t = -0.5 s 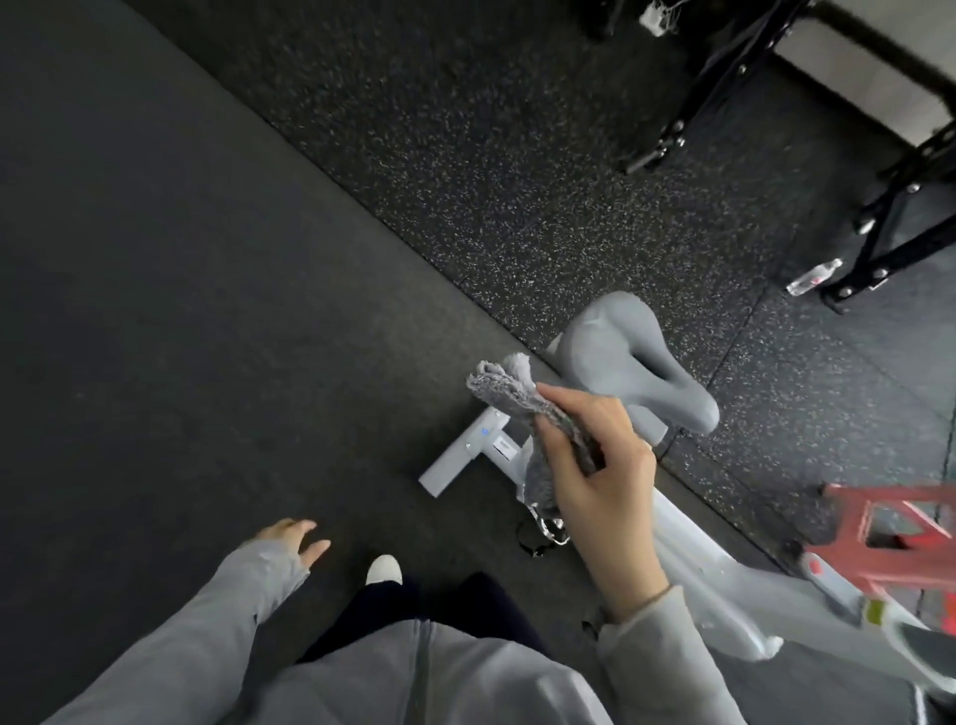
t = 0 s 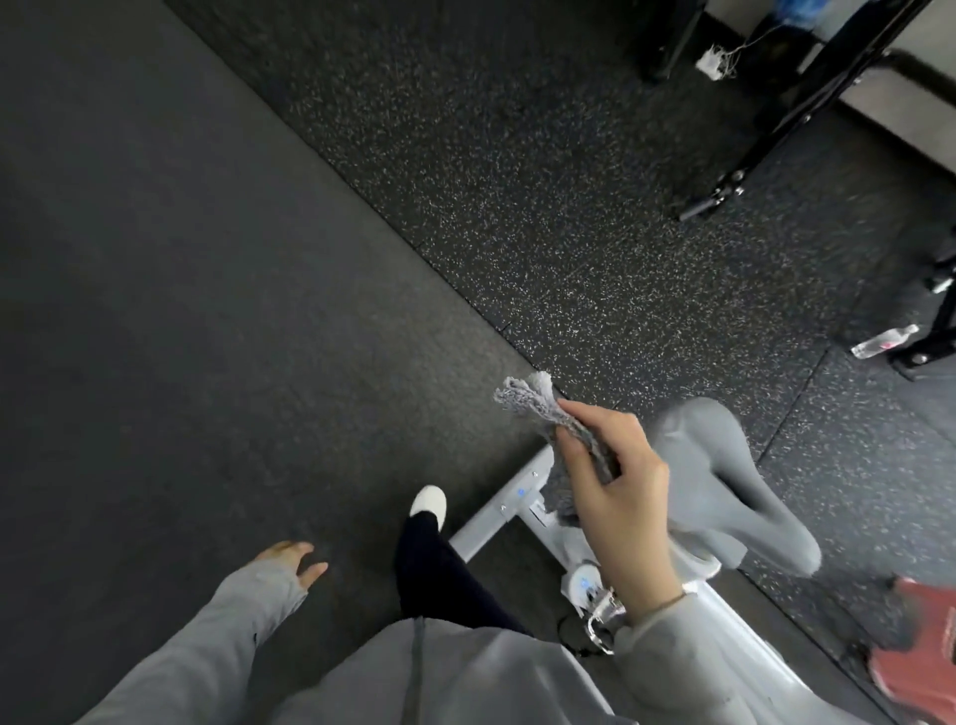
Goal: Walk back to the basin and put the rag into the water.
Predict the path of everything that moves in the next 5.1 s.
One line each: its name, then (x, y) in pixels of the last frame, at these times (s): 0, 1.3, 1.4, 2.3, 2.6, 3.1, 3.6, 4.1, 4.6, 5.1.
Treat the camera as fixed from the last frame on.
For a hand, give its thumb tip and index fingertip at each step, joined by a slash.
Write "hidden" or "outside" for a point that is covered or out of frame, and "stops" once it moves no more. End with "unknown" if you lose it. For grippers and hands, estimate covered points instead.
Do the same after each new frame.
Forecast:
gray rag: (556, 417) (672, 148) (710, 156) outside outside outside outside outside outside outside
left hand: (321, 557)/(307, 539) (488, 232)/(486, 230) (522, 229)/(522, 224) (769, 247)/(770, 248) (832, 242)/(830, 245) (909, 289)/(903, 293) outside outside outside outside
right hand: (559, 430)/(558, 401) (676, 152)/(686, 144) (713, 160)/(723, 153) outside outside outside outside outside outside outside

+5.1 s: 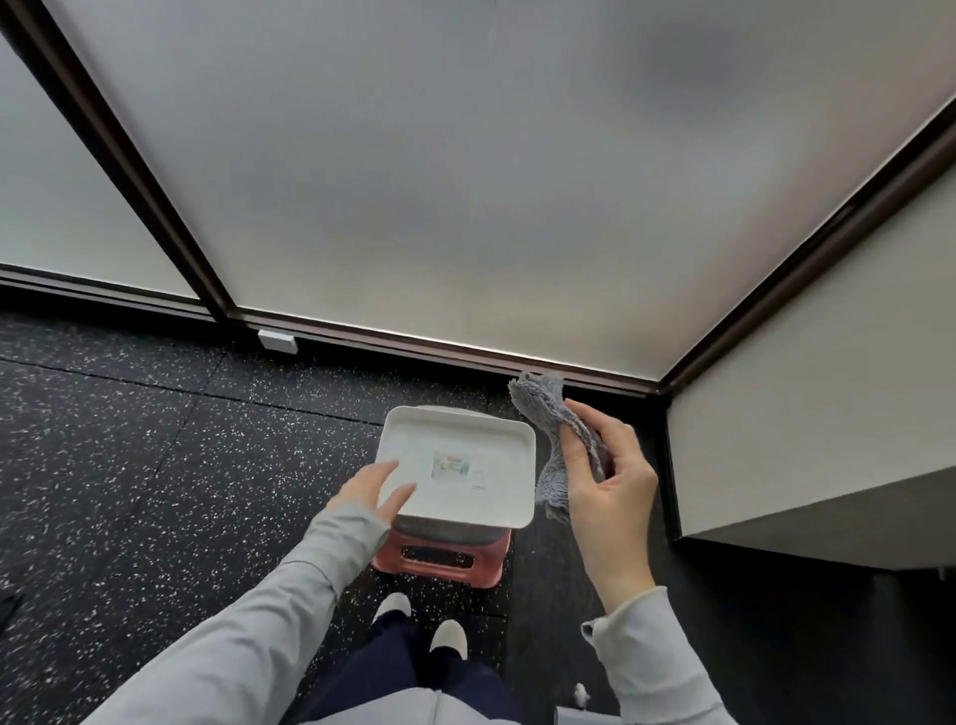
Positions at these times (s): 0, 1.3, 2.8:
gray rag: (554, 432) (465, 411) (451, 469)
left hand: (410, 484)/(398, 458) (431, 398)/(437, 390) (442, 489)/(437, 445)
right hand: (561, 428)/(566, 400) (500, 395)/(493, 392) (459, 486)/(471, 451)

